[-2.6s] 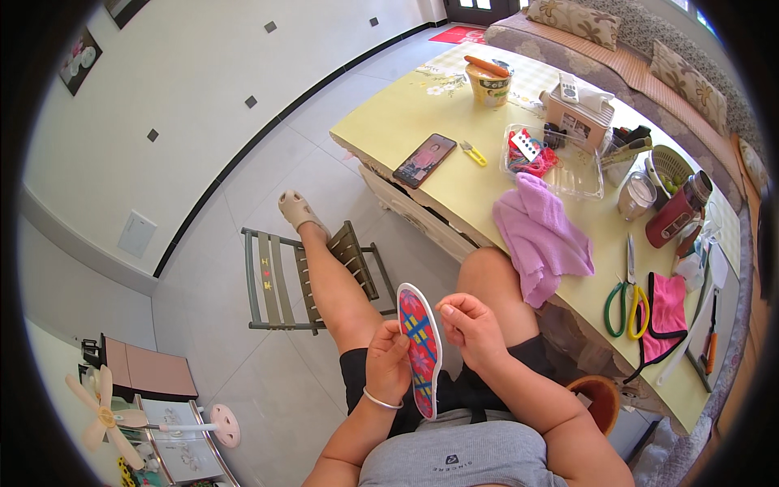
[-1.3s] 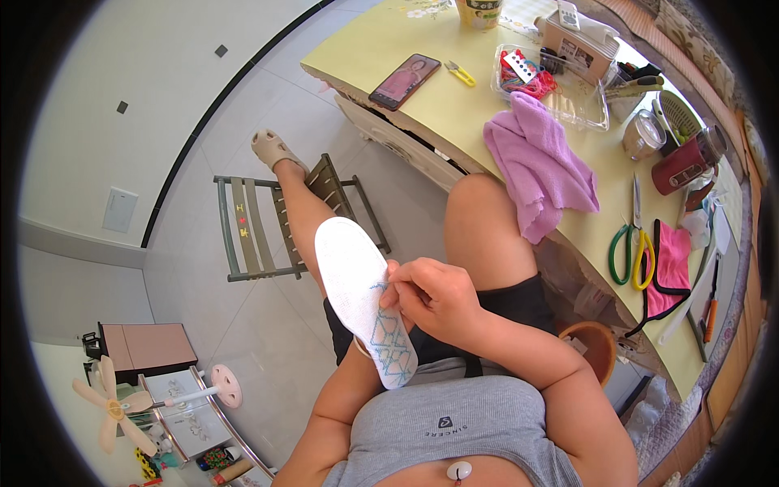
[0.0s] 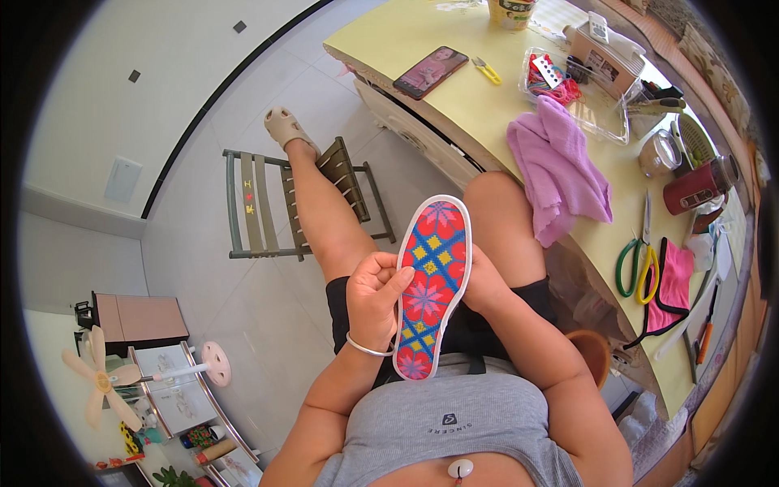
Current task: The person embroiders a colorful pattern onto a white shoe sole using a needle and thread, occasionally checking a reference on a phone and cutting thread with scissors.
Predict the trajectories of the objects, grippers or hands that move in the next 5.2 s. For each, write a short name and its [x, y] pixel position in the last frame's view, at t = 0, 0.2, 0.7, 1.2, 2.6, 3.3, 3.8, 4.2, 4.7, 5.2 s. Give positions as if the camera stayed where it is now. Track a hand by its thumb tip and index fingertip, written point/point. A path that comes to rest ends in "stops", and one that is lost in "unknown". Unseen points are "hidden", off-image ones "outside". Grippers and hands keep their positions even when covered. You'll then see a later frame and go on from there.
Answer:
colorful patterned insole with white back: [430, 287] [430, 287] [425, 279] [436, 279] [425, 271] [419, 263] [412, 272] [433, 286] [433, 285] [420, 281]
sewing needle with thread: hidden hidden [413, 263] [421, 267] [421, 261] [418, 263] [440, 240] hidden hidden hidden
left hand: [406, 268]/[404, 262] [408, 268]/[405, 264] [404, 264]/[399, 261] [421, 271]/[419, 264] [411, 270]/[405, 263] [411, 271]/[400, 263] [392, 268]/[382, 254] [412, 279]/[407, 261] [410, 277]/[406, 260] [402, 264]/[402, 244]
right hand: [431, 264]/[423, 253] [433, 260]/[425, 252] [425, 266]/[425, 259] [425, 270]/[429, 266] [431, 268]/[437, 270] [422, 271]/[424, 267] [443, 244]/[437, 245] [433, 255]/[418, 253] [433, 254]/[424, 251] [458, 231]/[454, 236]

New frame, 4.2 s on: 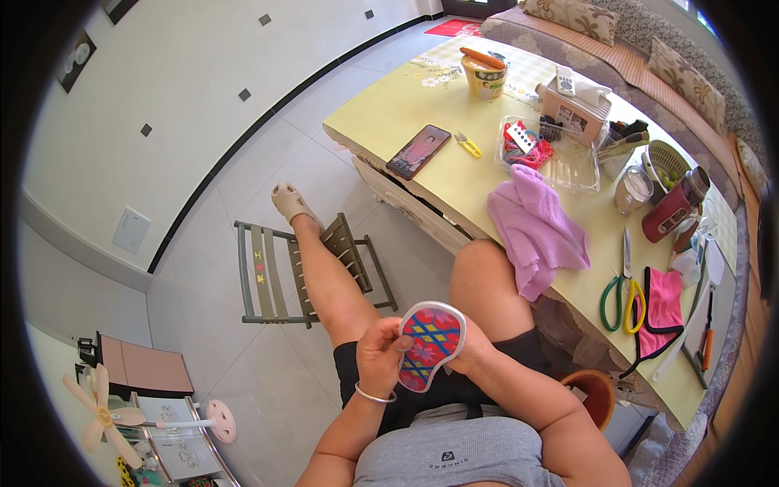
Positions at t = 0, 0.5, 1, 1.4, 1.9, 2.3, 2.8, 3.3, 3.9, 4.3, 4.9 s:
colorful patterned insole with white back: [428, 345] [428, 344] [417, 340] [385, 348] [380, 350] [381, 349] [394, 348] [417, 345] [421, 337] [398, 330] [394, 335]
left hand: [409, 340]/[404, 324] [408, 338]/[404, 324] [401, 327]/[400, 310] [382, 322]/[412, 316] [380, 326]/[407, 325] [379, 324]/[408, 324] [386, 327]/[413, 322] [403, 328]/[410, 322] [399, 326]/[394, 324] [378, 321]/[374, 319] [380, 325]/[383, 324]
right hand: [427, 318]/[414, 317] [427, 317]/[419, 316] [447, 296]/[443, 301] [423, 326]/[422, 326] [412, 332]/[415, 329] [413, 334]/[415, 330] [419, 331]/[419, 331] [419, 326]/[418, 322] [453, 293]/[450, 285] [437, 204]/[430, 193] [432, 161]/[432, 157]

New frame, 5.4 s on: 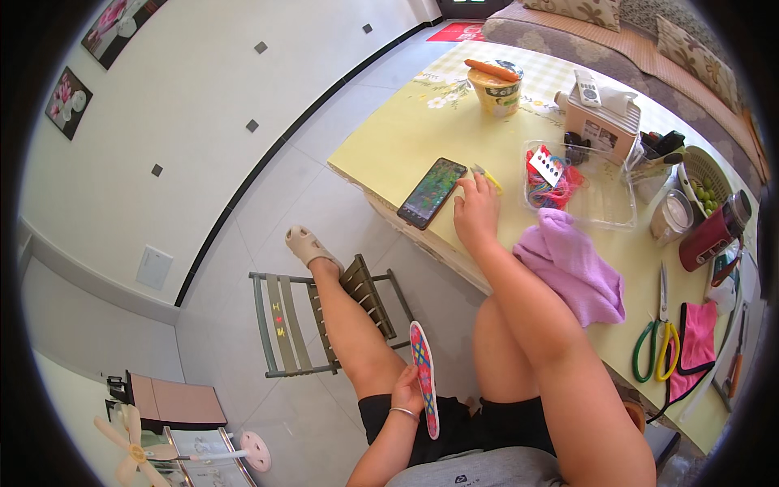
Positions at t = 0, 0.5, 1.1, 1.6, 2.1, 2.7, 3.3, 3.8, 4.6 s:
right hand: [460, 199]/[461, 182] [438, 215]/[434, 198] [435, 220]/[429, 208] [438, 213]/[445, 186] [436, 220]/[431, 200] [434, 222]/[429, 204] [435, 220]/[440, 192] stops

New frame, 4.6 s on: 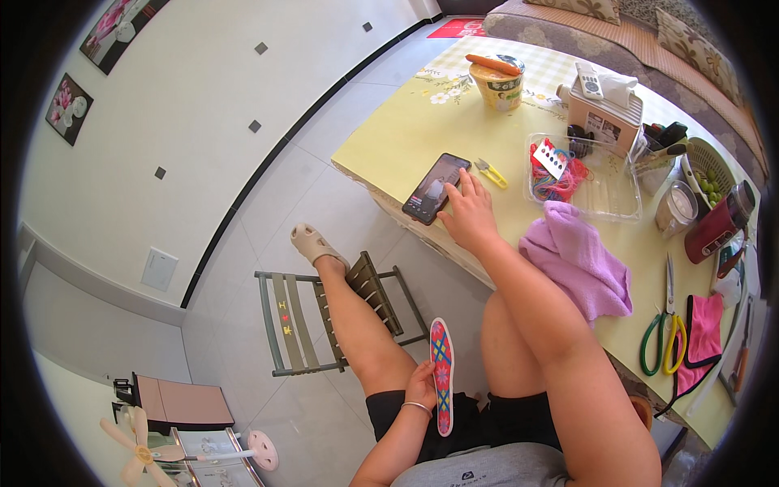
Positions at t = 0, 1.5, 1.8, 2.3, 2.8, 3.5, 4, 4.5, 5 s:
colorful patterned insole with white back: [442, 376] [443, 377] [443, 377] [442, 377] [442, 377] [438, 378] [458, 403] [469, 417] [470, 416]
sewing needle with thread: hidden hidden hidden hidden hidden hidden [457, 391] [454, 413] [457, 409]
left hand: [431, 363]/[435, 363] [432, 363]/[436, 363] [432, 362]/[435, 364] [432, 363]/[435, 363] [432, 363]/[435, 364] [422, 366]/[423, 367] [435, 393]/[431, 392] [452, 408]/[443, 405] [454, 405]/[446, 406]
right hand: [443, 215]/[450, 184] [442, 212]/[453, 180] [443, 211]/[454, 181] [444, 211]/[453, 182] [454, 202]/[459, 180] [463, 251]/[461, 237] [469, 391]/[468, 388] [462, 408]/[465, 410] [466, 408]/[468, 408]

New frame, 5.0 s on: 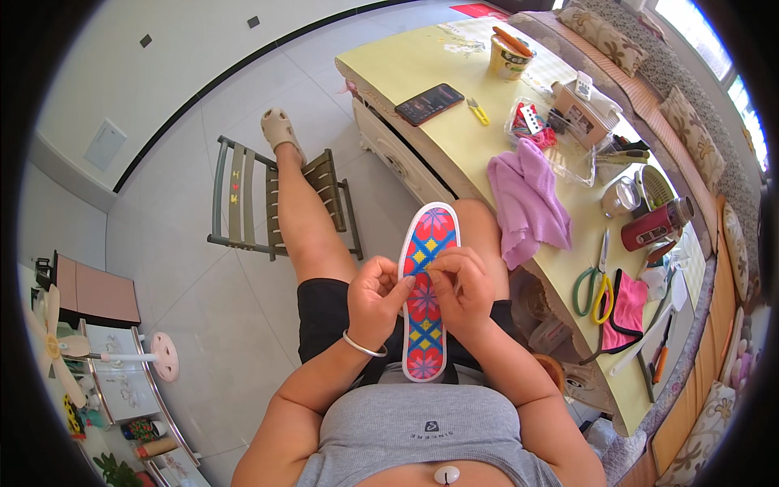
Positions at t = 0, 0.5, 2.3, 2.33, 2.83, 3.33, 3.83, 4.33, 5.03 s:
colorful patterned insole with white back: [426, 292] [423, 288] [419, 284] [419, 284] [420, 277] [427, 280] [429, 293] stops
sewing needle with thread: [424, 270] [441, 267] [420, 277] [420, 277] [418, 277] hidden hidden hidden hidden
right hand: [432, 272]/[435, 269] [453, 267]/[449, 265] [431, 286]/[427, 278] [430, 286]/[426, 280] [422, 283]/[433, 272] [425, 286]/[435, 284] [432, 271]/[421, 264] [441, 261]/[422, 256] [458, 250]/[443, 246]

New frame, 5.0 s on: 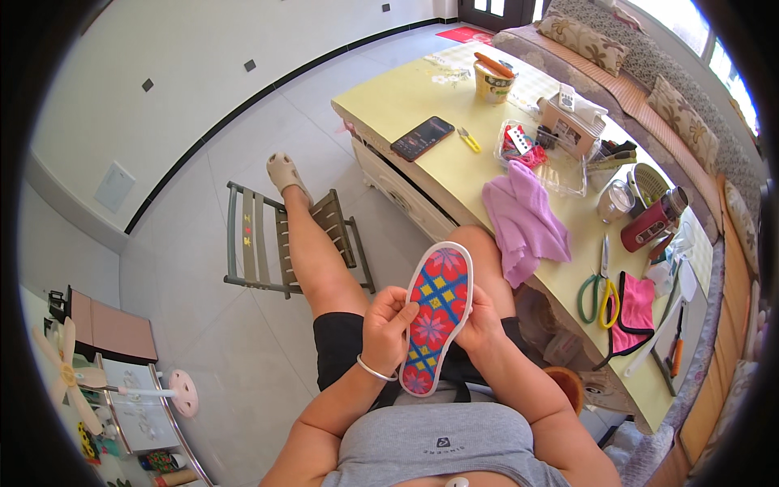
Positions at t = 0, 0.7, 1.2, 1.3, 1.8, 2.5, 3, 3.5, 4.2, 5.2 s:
colorful patterned insole with white back: [435, 318] [436, 320] [391, 319] [391, 320] [390, 320] [436, 323] [428, 315] stops
sewing needle with thread: hidden hidden [412, 303] [412, 304] [413, 304] [428, 298] [437, 294] [422, 302] [420, 305] [434, 299]
left hand: [414, 303]/[411, 298] [414, 301]/[413, 297] [397, 290]/[418, 300] [397, 291]/[416, 303] [394, 290]/[415, 305] [415, 303]/[413, 299] [414, 300]/[409, 296] [420, 307]/[420, 299] [422, 306]/[426, 302] [417, 304]/[415, 299]
right hand: [459, 275]/[445, 272] [445, 298]/[441, 289] [424, 306]/[422, 301] [424, 306]/[421, 301] [424, 308]/[422, 303] [444, 301]/[437, 290] [448, 293]/[451, 287] [431, 302]/[434, 299] [434, 308]/[433, 304] [444, 303]/[445, 299]

